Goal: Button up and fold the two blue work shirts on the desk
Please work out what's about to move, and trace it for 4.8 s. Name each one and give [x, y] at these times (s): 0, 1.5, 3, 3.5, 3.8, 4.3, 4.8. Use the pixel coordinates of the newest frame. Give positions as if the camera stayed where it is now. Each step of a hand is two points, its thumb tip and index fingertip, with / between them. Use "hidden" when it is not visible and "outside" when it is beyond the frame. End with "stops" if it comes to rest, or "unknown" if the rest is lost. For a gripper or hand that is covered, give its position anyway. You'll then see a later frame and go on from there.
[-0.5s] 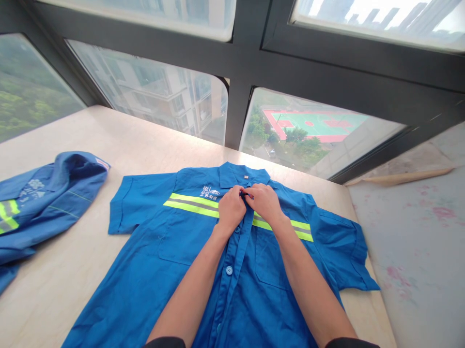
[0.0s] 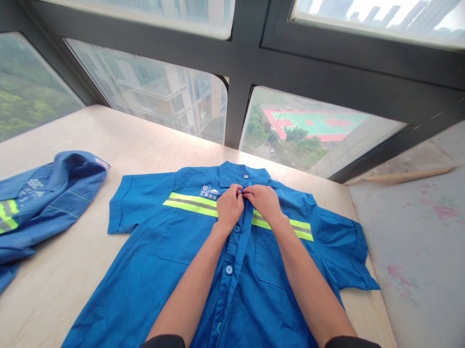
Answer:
bright blue short-sleeved work shirt: [232, 279] [232, 279] [230, 278] [230, 272] [229, 272] [224, 273] [221, 273]
left hand: [240, 195]/[242, 189] [237, 194]/[242, 191] [240, 193]/[239, 182] [243, 193]/[236, 180] [241, 193]/[239, 178] [249, 195]/[240, 180] [243, 224]/[234, 200]
right hand: [246, 193]/[242, 192] [245, 194]/[240, 193] [243, 192]/[245, 179] [268, 183]/[274, 176] [268, 183]/[276, 176] [274, 181]/[274, 180] [277, 184]/[273, 185]

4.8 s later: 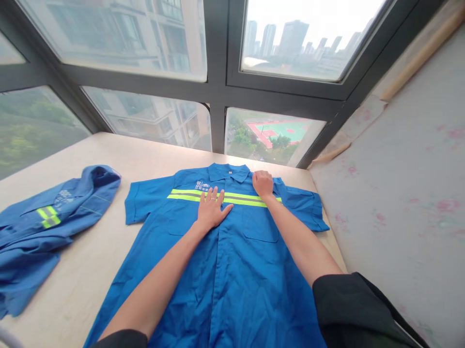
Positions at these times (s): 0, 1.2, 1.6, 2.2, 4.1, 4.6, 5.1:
bright blue short-sleeved work shirt: [220, 249] [207, 239] [208, 238] hidden [208, 244] [210, 245] [214, 248]
left hand: [232, 206]/[223, 191] [223, 200]/[217, 187] [224, 200]/[217, 186] [261, 220]/[268, 209] [279, 198]/[272, 183] [284, 203]/[274, 183] [255, 173]/[250, 174]
right hand: [255, 175]/[253, 178] [304, 189]/[301, 189] [292, 193]/[300, 192] unknown

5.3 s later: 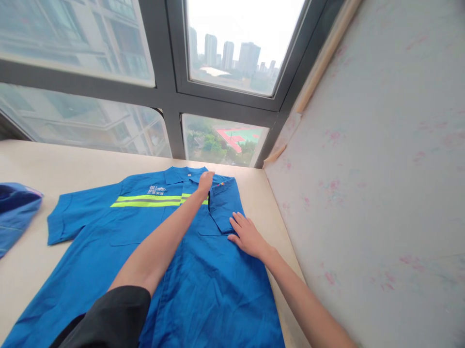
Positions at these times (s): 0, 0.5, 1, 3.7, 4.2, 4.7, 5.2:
bright blue short-sleeved work shirt: [171, 257] [173, 254] [173, 254] [185, 242] [179, 244] [160, 249] [172, 236]
left hand: [213, 173]/[215, 172] [242, 189]/[239, 180] [239, 187]/[232, 178] [70, 188]/[63, 191] [66, 188]/[59, 189] [116, 206]/[119, 205] [79, 196]/[76, 195]
right hand: [230, 235]/[229, 219] [231, 237]/[227, 222] [230, 240]/[229, 222] [122, 223]/[121, 212] [118, 225]/[120, 211] [117, 226]/[118, 219] [141, 196]/[136, 192]

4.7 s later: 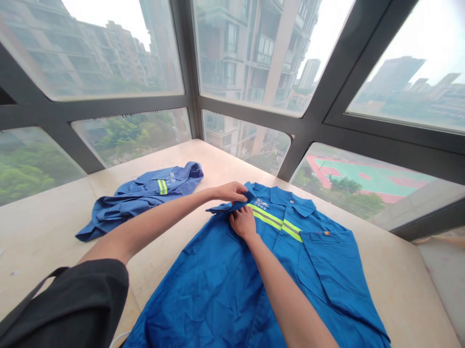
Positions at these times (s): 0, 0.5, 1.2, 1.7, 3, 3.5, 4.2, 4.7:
bright blue short-sleeved work shirt: [266, 261] [269, 252] [269, 254] [269, 253] [270, 262] [270, 263] [267, 262] [268, 266]
left hand: [247, 203]/[246, 202] [224, 183]/[223, 181] [224, 178]/[219, 178] [224, 178]/[227, 179] [219, 219]/[215, 219] [207, 218]/[208, 212] [210, 217]/[212, 218] [212, 218]/[207, 222]
right hand: [231, 213]/[231, 208] [248, 198]/[245, 192] [242, 195]/[242, 186] [234, 196]/[242, 185] [243, 198]/[249, 185] [248, 196]/[248, 187] stops

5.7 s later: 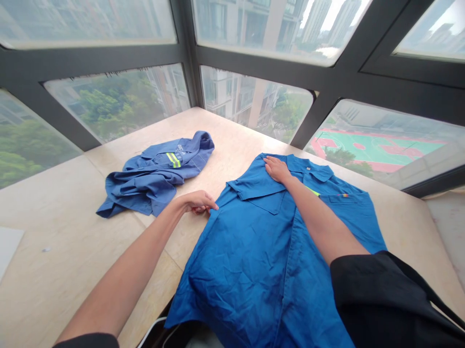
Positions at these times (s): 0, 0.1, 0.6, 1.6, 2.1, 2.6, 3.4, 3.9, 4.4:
bright blue short-sleeved work shirt: [291, 228] [291, 228] [288, 234] [282, 244] [287, 235] [291, 234] [297, 242] [296, 242] [305, 244]
left hand: [221, 211]/[209, 208] [216, 216]/[206, 212] [215, 222]/[203, 217] [252, 231]/[246, 206] [265, 227]/[259, 204] [265, 223]/[260, 203] [263, 221]/[258, 201] [252, 225]/[246, 208] [285, 322]/[282, 283]
right hand: [266, 164]/[263, 159] [266, 164]/[263, 159] [267, 163]/[266, 158] [286, 228]/[289, 208] [312, 235]/[312, 216] [325, 239]/[318, 220] [299, 329]/[298, 293] [326, 339]/[323, 302] [337, 326]/[331, 290]

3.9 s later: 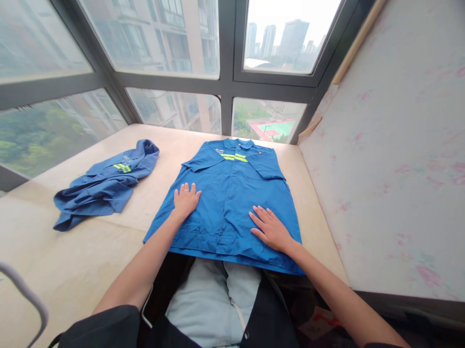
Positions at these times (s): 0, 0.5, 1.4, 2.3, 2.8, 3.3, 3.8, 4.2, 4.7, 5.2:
left hand: [200, 192]/[194, 184] [228, 231]/[224, 214] [169, 250]/[162, 232] [174, 246]/[170, 230] [162, 249]/[161, 235] [155, 255]/[156, 239] [167, 245]/[165, 240] [165, 244]/[164, 235] [197, 246]/[197, 245] [216, 250]/[217, 255]
right hand: [253, 230]/[249, 214] [258, 221]/[254, 207] [246, 246]/[237, 238] [268, 236]/[256, 228] [273, 243]/[262, 236] [269, 251]/[257, 241] [282, 250]/[267, 242] [293, 264]/[280, 255] [261, 256]/[251, 250] [259, 268]/[248, 268]

